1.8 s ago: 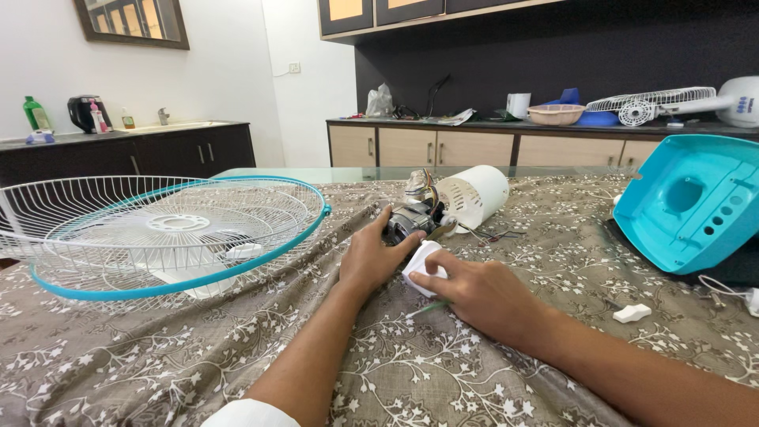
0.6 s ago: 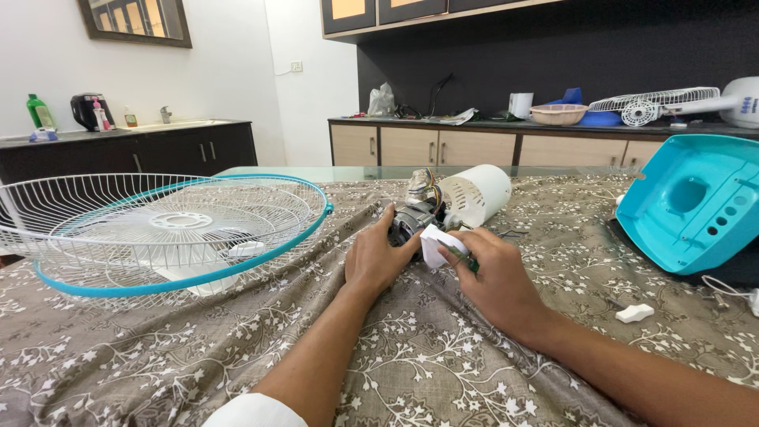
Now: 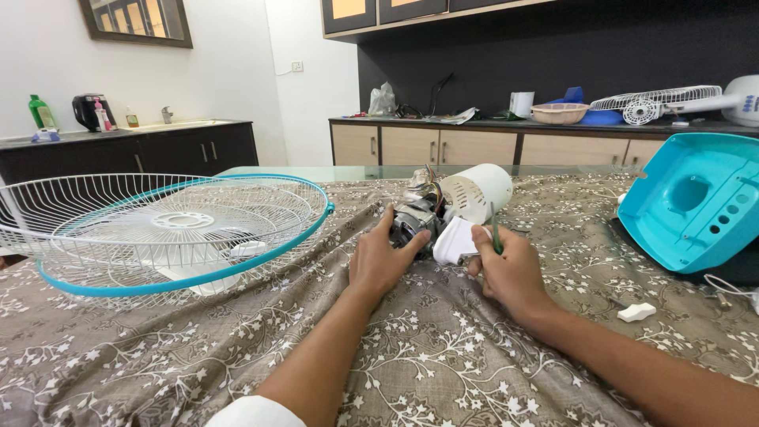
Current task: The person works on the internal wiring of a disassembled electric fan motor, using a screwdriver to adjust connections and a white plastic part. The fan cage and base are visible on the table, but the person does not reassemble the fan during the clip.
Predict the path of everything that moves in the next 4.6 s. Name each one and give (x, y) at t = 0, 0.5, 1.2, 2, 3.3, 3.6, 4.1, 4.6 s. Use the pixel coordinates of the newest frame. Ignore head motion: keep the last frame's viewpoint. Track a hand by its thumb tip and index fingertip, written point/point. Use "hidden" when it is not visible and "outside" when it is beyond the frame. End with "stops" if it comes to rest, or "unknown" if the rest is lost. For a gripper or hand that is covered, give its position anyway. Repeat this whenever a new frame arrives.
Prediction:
white plastic neck bracket: (457, 241) (463, 251) stops
green-handled screwdriver: (496, 235) (499, 235) (510, 262) (506, 242) (504, 228) (512, 240) stops
left hand: (431, 235)/(386, 201) (434, 238)/(393, 202) (435, 242)/(400, 200) (386, 206)/(380, 219) (399, 231)/(383, 224) (412, 222)/(401, 236) (460, 284)/(433, 254) (460, 285)/(442, 254)
right hand: (470, 231)/(468, 250) (483, 242)/(485, 265) (486, 251)/(498, 280) (490, 247)/(502, 275) (493, 230)/(494, 252) (485, 244)/(490, 264) (480, 260)/(484, 252) (477, 265)/(489, 259)

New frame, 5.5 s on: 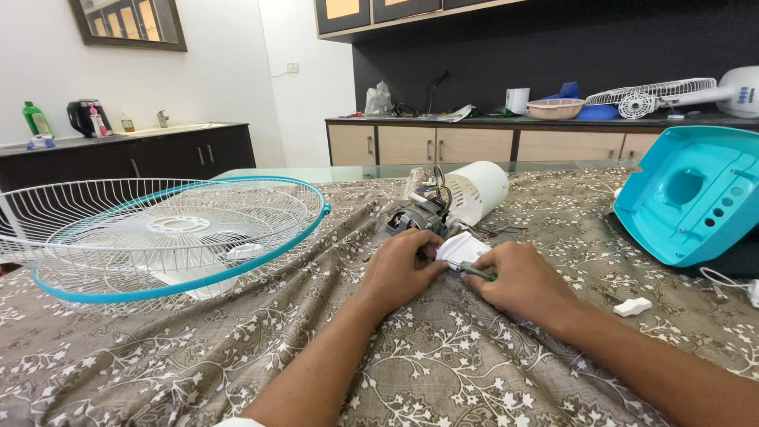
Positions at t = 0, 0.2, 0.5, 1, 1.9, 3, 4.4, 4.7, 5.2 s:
white plastic neck bracket: (461, 249) (463, 238) (459, 227) (456, 228) (460, 233) (450, 222) stops
green-handled screwdriver: (477, 272) (477, 268) (478, 261) (488, 252) (491, 246) (491, 252) stops
left hand: (444, 266)/(439, 246) (445, 256)/(436, 241) (444, 247)/(431, 234) (441, 241)/(432, 225) (442, 240)/(432, 237) (432, 228)/(421, 227) stops
right hand: (468, 281)/(477, 268) (465, 281)/(471, 256) (465, 274)/(467, 239) (463, 271)/(460, 244) (466, 257)/(474, 253) (477, 252)/(481, 245) (479, 255)/(484, 250) stops

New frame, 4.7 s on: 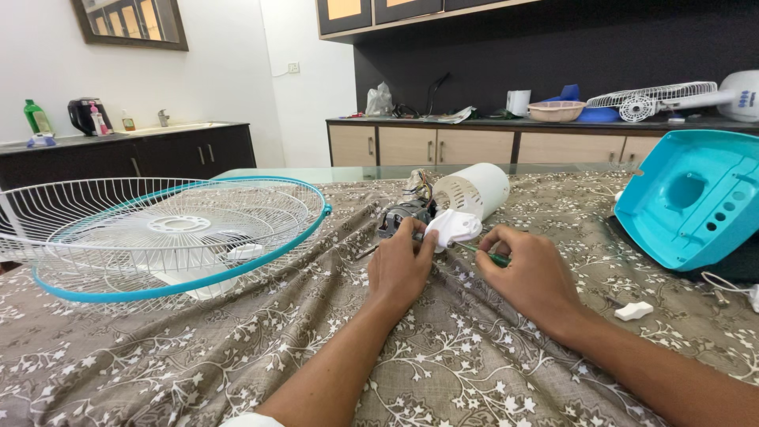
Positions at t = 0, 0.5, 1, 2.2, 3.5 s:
left hand: (435, 232)/(424, 234) (434, 232)/(423, 233) (434, 231)/(424, 234) (451, 252)/(428, 232) (446, 258)/(431, 238)
right hand: (480, 257)/(485, 254) (480, 258)/(484, 254) (482, 256)/(486, 254) (480, 262)/(479, 256) (462, 253)/(458, 255)

